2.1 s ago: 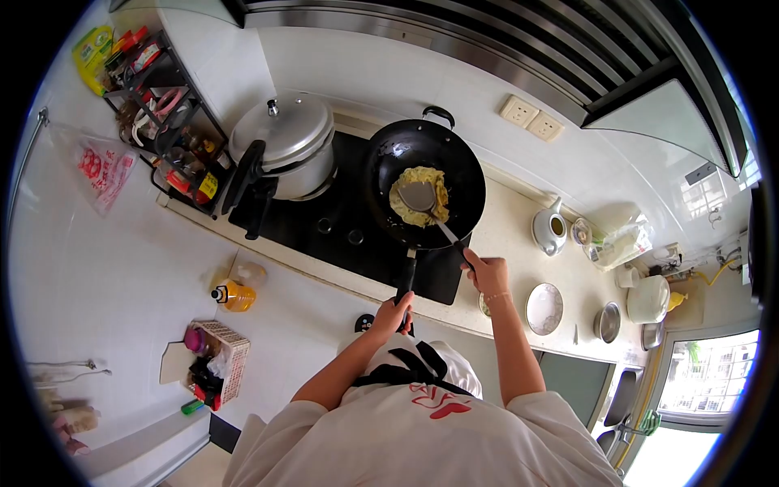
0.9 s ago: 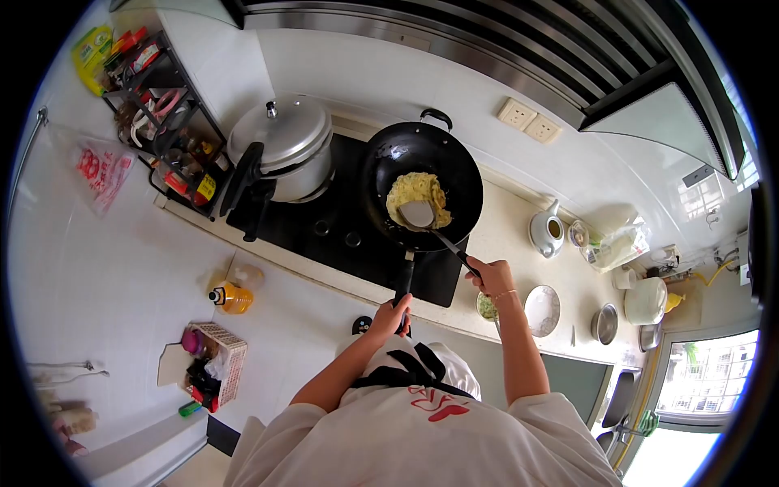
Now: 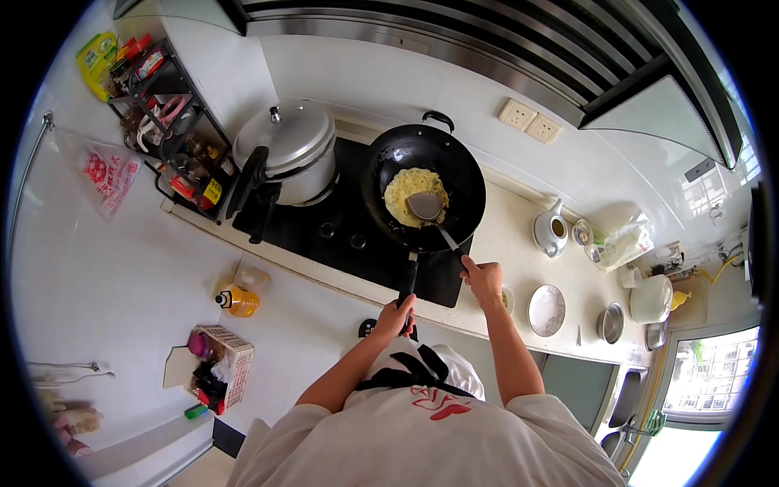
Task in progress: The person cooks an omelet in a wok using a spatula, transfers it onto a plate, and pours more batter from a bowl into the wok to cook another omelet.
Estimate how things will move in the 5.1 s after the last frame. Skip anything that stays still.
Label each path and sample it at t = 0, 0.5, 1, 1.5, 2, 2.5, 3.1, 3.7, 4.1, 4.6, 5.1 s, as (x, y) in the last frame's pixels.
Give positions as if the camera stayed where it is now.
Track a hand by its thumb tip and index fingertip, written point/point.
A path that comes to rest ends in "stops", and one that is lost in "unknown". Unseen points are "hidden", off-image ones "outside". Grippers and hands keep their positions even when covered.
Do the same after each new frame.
metal spatula with black handle: (441, 228) (448, 243) (454, 217) (457, 239) (438, 218) (444, 238) (444, 242) (431, 231) (479, 223) (455, 244) (440, 222)
right hand: (465, 258)/(466, 277) (479, 268)/(482, 287) (480, 242)/(483, 263) (487, 262)/(492, 281) (466, 242)/(469, 262) (476, 263)/(481, 281) (479, 266)/(482, 285) (459, 255)/(463, 274) (508, 216)/(525, 231) (477, 256)/(490, 276) (448, 242)/(447, 262)

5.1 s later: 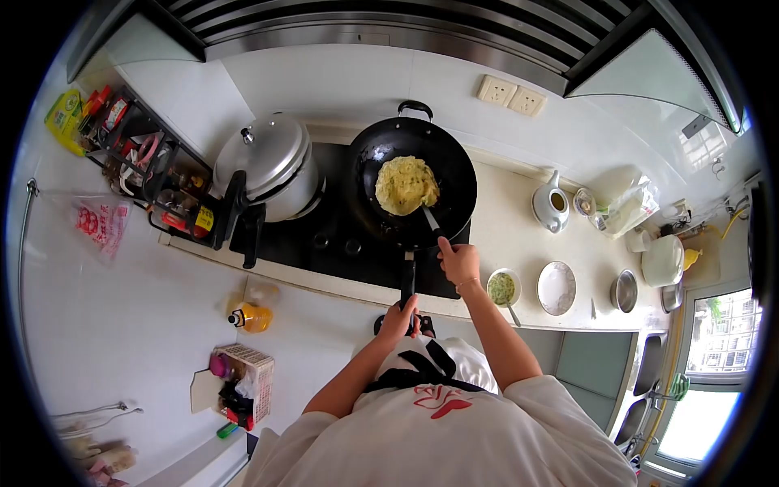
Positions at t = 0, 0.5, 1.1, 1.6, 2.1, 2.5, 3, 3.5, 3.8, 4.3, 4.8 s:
black wok: (411, 183) (414, 186) (412, 186) (416, 187) (469, 205) (488, 211) (502, 239) (498, 253) (483, 253) (458, 242) (440, 244)
metal spatula with black handle: (430, 217) (442, 202) (478, 189) (475, 231) (503, 305) (542, 300) (581, 312) (630, 311) (619, 318) (594, 316) (601, 310)
cooked omelet with green herbs: (405, 185) (410, 159) (404, 202) (407, 201) (457, 224) (492, 224) (503, 236) (566, 237) (581, 268) (552, 279) (557, 287)
left hand: (415, 296)/(415, 314) (412, 297)/(411, 313) (411, 302)/(407, 308) (407, 310)/(397, 317) (420, 339)/(406, 337) (477, 363)/(466, 367) (502, 385)/(491, 391) (491, 384)/(481, 388) (485, 384)/(474, 388) (471, 375)/(459, 378) (455, 373)/(444, 375)
right hand: (440, 237)/(443, 257) (465, 246)/(475, 233) (505, 196)/(525, 198) (519, 236)/(539, 256) (546, 343)/(549, 372) (566, 343)/(563, 358) (606, 345)/(598, 361) (648, 345)/(637, 364) (631, 347)/(624, 361) (608, 337)/(605, 349) (614, 317)/(619, 318)

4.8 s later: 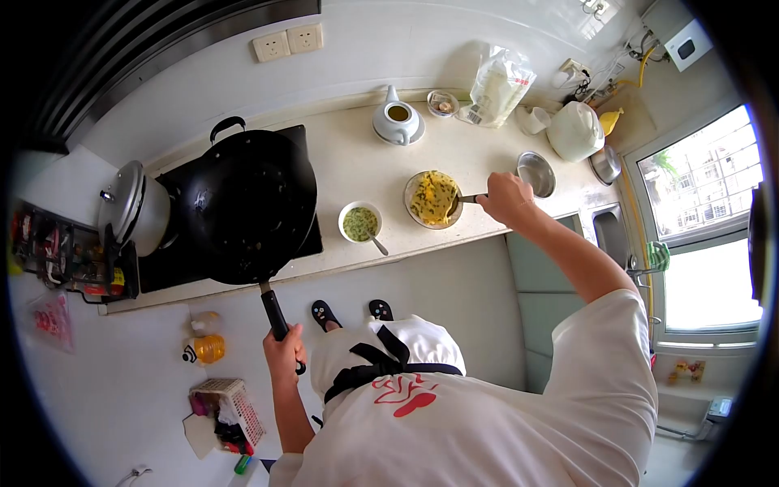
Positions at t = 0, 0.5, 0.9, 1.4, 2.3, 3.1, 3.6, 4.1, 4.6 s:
black wok: (248, 207) (232, 198) (238, 167) stops
metal spatula with black handle: (463, 198) (491, 203) (477, 218) (458, 225) (441, 192) (441, 201) (439, 193) (443, 187) (447, 185)
left hand: (300, 326)/(292, 332) (276, 309)/(270, 315) (266, 273)/(261, 282) (258, 259)/(254, 267) (255, 302)/(253, 305) (218, 245)/(206, 239) (200, 252)/(195, 263) (317, 273)/(310, 281) (347, 250)/(340, 248)
right hand: (485, 200)/(496, 199) (511, 202)/(528, 207) (515, 260)/(509, 286) (473, 278)/(472, 299) (445, 226)/(448, 244) (441, 237)/(452, 250) (439, 229)/(447, 241) (441, 227)/(449, 231) (448, 229)/(452, 233)

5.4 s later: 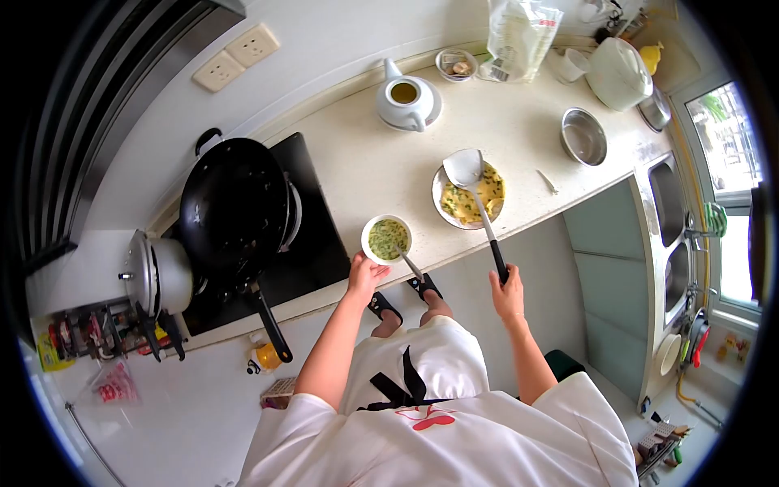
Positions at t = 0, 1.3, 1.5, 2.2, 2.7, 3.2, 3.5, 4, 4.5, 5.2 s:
small white batter bowl: (386, 239) (226, 246) (206, 233) (206, 211) (186, 217) (178, 231) (177, 240) (165, 247) (164, 238) (304, 221)
metal spoon: (410, 264) (246, 228) (219, 218) (214, 203) (194, 206) (181, 217) (167, 223) (165, 236) (219, 236) (315, 238)
left hand: (374, 259)/(373, 249) (227, 269)/(219, 244) (205, 252)/(200, 231) (203, 226)/(198, 211) (187, 228)/(179, 215) (177, 246)/(179, 231) (176, 257)/(182, 239) (165, 261)/(166, 242) (161, 262)/(164, 239) (296, 247)/(294, 216)
right hand: (493, 273)/(506, 267) (240, 249)/(224, 241) (217, 236)/(203, 229) (213, 210)/(207, 204) (200, 211)/(195, 205) (188, 210)/(183, 203) (177, 219)/(172, 214) (172, 240)/(172, 223) (354, 201)/(356, 192) (513, 248)/(531, 240)

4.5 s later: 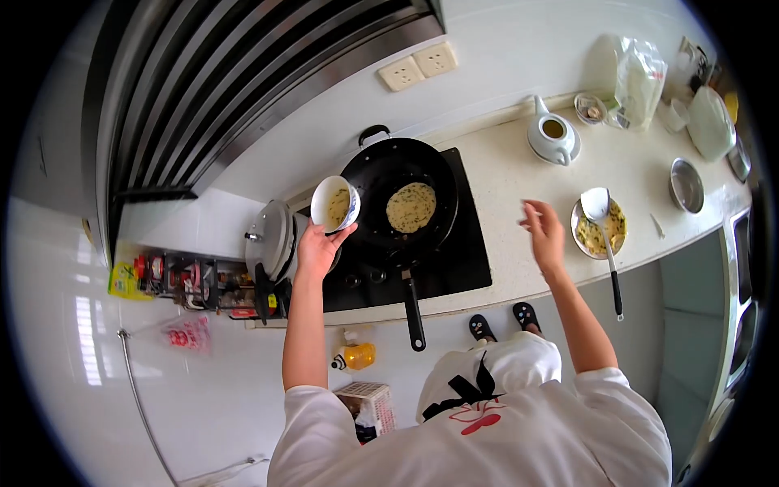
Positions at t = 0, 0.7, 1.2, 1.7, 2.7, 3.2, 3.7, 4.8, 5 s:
metal spatula with black handle: (607, 246) (607, 246) (607, 246) (606, 243) (575, 257) (548, 250) (548, 219) (561, 209) (564, 211)
small white batter bowl: (335, 203) (489, 217) (543, 250) stops
metal spoon: (406, 214) (499, 231) (564, 268) stops
left hand: (323, 226)/(328, 207) (477, 237)/(474, 212) (537, 264)/(528, 244) (536, 275)/(511, 254) (434, 313)/(427, 330) (438, 321)/(428, 316) (431, 308)/(429, 315) (405, 317)/(395, 326) (405, 317)/(392, 326)
right hand: (527, 209)/(526, 204) (631, 277)/(645, 272) (635, 290)/(645, 282) (620, 260)/(613, 285) (591, 290)/(571, 313) (562, 294)/(554, 303) (566, 267)/(558, 276) (573, 253)/(565, 261) (576, 255)/(568, 263)

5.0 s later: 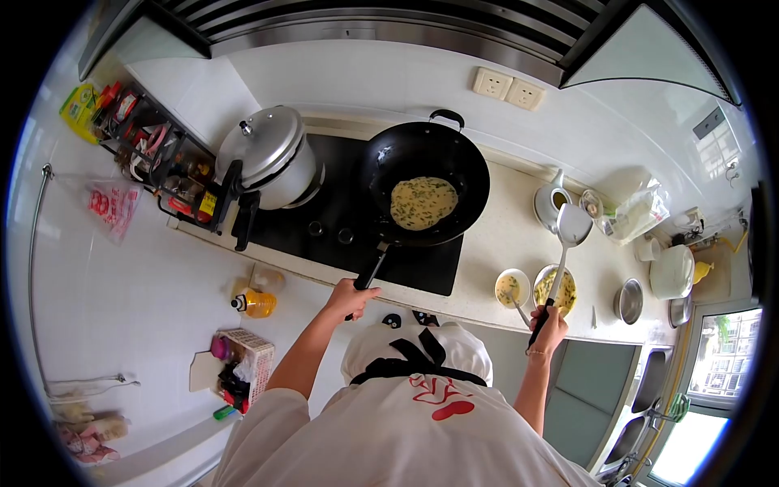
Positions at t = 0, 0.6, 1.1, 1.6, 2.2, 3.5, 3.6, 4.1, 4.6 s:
black wok: (425, 184) (426, 183) (425, 185) (408, 184) (398, 177) (393, 174) (394, 174) (407, 176) (428, 183)
metal spatula with black handle: (560, 268) (562, 273) (569, 280) (574, 284) (569, 280) (566, 283) stops
right hand: (552, 305)/(541, 308) (554, 308)/(543, 311) (561, 313)/(549, 316) (564, 318)/(553, 320) (561, 314)/(549, 317) (560, 318)/(547, 322) stops

